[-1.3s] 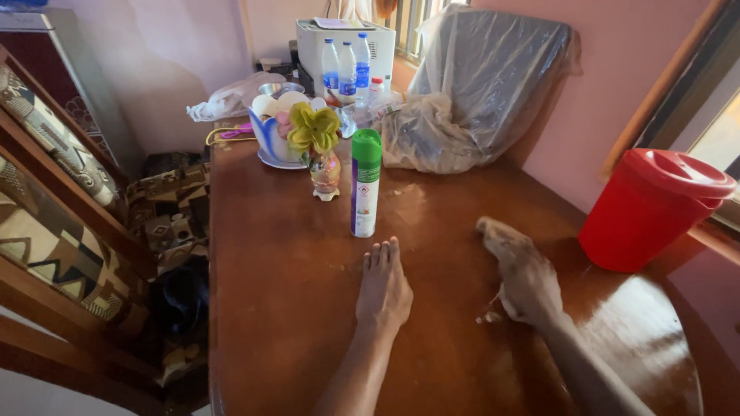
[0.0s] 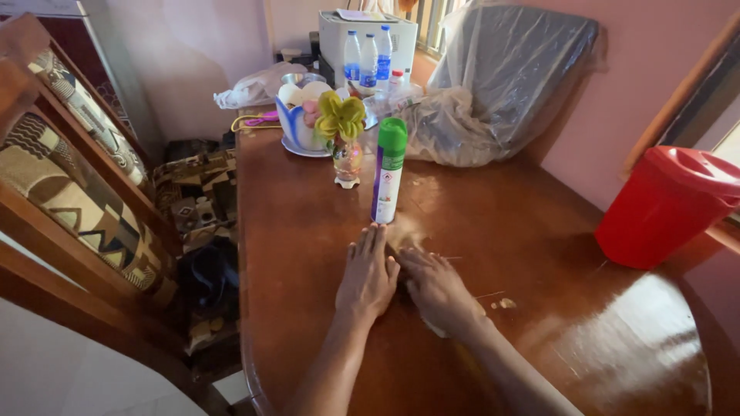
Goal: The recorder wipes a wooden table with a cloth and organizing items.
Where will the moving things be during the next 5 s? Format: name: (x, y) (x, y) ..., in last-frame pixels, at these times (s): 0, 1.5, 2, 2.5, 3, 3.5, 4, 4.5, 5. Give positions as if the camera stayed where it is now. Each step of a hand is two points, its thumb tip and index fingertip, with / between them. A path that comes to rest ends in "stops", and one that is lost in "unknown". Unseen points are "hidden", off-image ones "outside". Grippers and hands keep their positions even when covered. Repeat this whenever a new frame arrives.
tan wiping cloth: (414, 248) (379, 254) (386, 250) (420, 244) (465, 246) (455, 250) (430, 260) (418, 257) (487, 252)
left hand: (391, 256)/(379, 224) (354, 267)/(339, 234) (354, 270)/(341, 239) (362, 280)/(346, 246) (408, 287)/(397, 251) (413, 286)/(401, 250) (410, 275)/(396, 237) (404, 270)/(395, 236) (409, 265)/(399, 231)
right hand: (425, 269)/(420, 263) (388, 278)/(378, 259) (399, 267)/(388, 263) (436, 269)/(437, 258) (485, 278)/(480, 260) (476, 281)/(463, 265) (457, 275)/(445, 269) (427, 298)/(421, 272) (525, 226)/(531, 215)

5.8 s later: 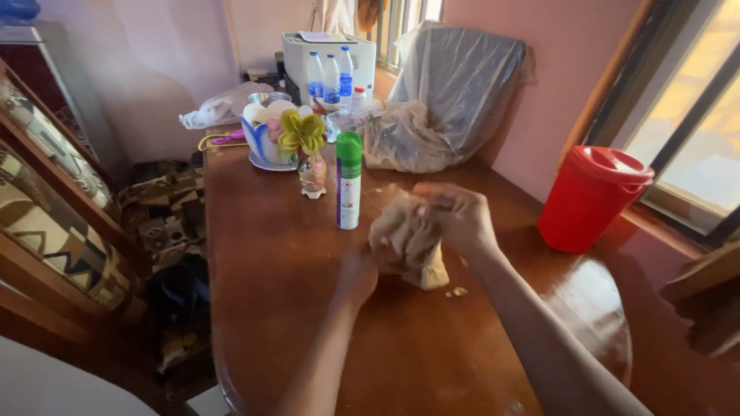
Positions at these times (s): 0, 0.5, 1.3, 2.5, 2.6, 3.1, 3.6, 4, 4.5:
tan wiping cloth: (409, 239) (421, 234) (420, 236) (418, 251) (419, 251) (421, 250) (413, 234) (422, 269) (450, 255)
left hand: (387, 244)/(383, 240) (382, 205)/(382, 214) (375, 210)/(373, 187) (383, 200)/(373, 200) (406, 194)/(398, 194) (387, 220)/(389, 204) (393, 197)/(382, 209) (387, 225)/(380, 206) (361, 272)/(349, 250)
right hand: (423, 212)/(417, 197) (456, 214)/(455, 202) (484, 214)/(481, 189) (450, 207)/(452, 208) (422, 204)/(418, 204) (426, 212)/(408, 192) (442, 211)/(426, 197) (430, 219)/(436, 208) (436, 259)/(444, 240)

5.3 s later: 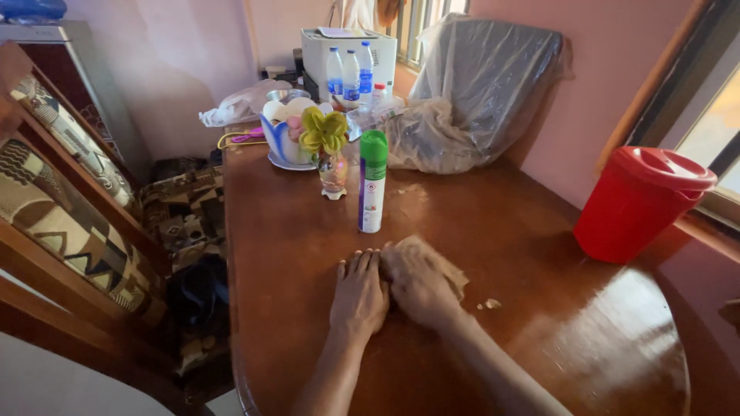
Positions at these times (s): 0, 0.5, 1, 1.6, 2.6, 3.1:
tan wiping cloth: (428, 266) (429, 270) (444, 269) (456, 272) (425, 278) (424, 276)
left hand: (383, 279)/(374, 250) (384, 280)/(375, 253) (385, 280)/(375, 254) (393, 289)/(382, 256) stops
right hand: (413, 278)/(406, 254) (429, 289)/(425, 269) (446, 280)/(441, 262) (451, 285)/(441, 264) (424, 287)/(419, 273) (439, 340)/(422, 338)

